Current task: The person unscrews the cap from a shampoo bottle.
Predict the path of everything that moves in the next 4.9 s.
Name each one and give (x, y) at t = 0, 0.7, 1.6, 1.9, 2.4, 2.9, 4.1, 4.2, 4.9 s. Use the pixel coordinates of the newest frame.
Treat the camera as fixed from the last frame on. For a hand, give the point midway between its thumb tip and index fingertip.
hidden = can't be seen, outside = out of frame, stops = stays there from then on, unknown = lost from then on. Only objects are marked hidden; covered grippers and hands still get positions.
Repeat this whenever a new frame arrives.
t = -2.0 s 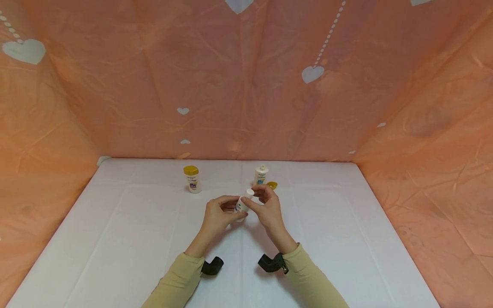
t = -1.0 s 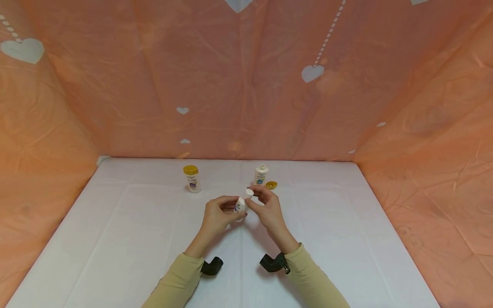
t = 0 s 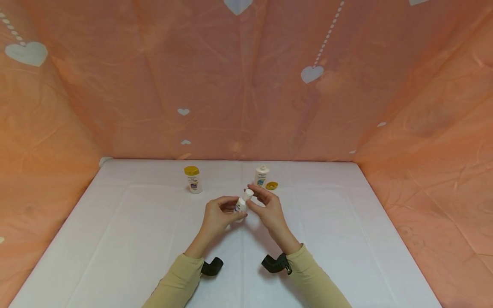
small white screw cap: (249, 193) (250, 192) (251, 192) (249, 191) (251, 190) (253, 189) (268, 190) (271, 191) (286, 199)
right hand: (244, 194) (245, 194) (244, 194) (244, 193) (246, 191) (248, 189) (264, 188) (267, 189) (282, 199)

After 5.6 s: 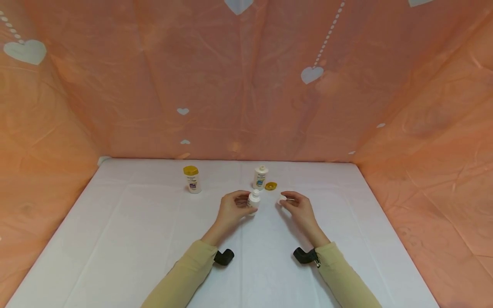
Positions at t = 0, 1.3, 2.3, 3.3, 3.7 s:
small white screw cap: (283, 198) (274, 196) stops
left hand: (251, 202) (258, 195) (257, 193) (239, 199) (226, 201)
right hand: (278, 198) (269, 196) (269, 196) (275, 192) (271, 185)

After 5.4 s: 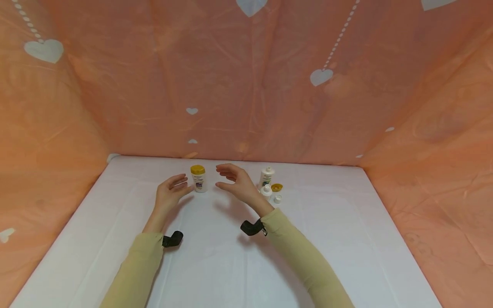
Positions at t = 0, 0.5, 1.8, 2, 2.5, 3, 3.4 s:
shampoo bottle with yellow cap and purple label: (199, 178) (199, 178) (203, 181) (206, 182) (217, 187) (231, 192) (240, 197)
left hand: (186, 181) (190, 179) (200, 185) (202, 185) (213, 189) (227, 196) (235, 203)
right hand: (213, 176) (205, 171) (199, 172) (202, 172) (215, 177) (230, 183) (240, 188)

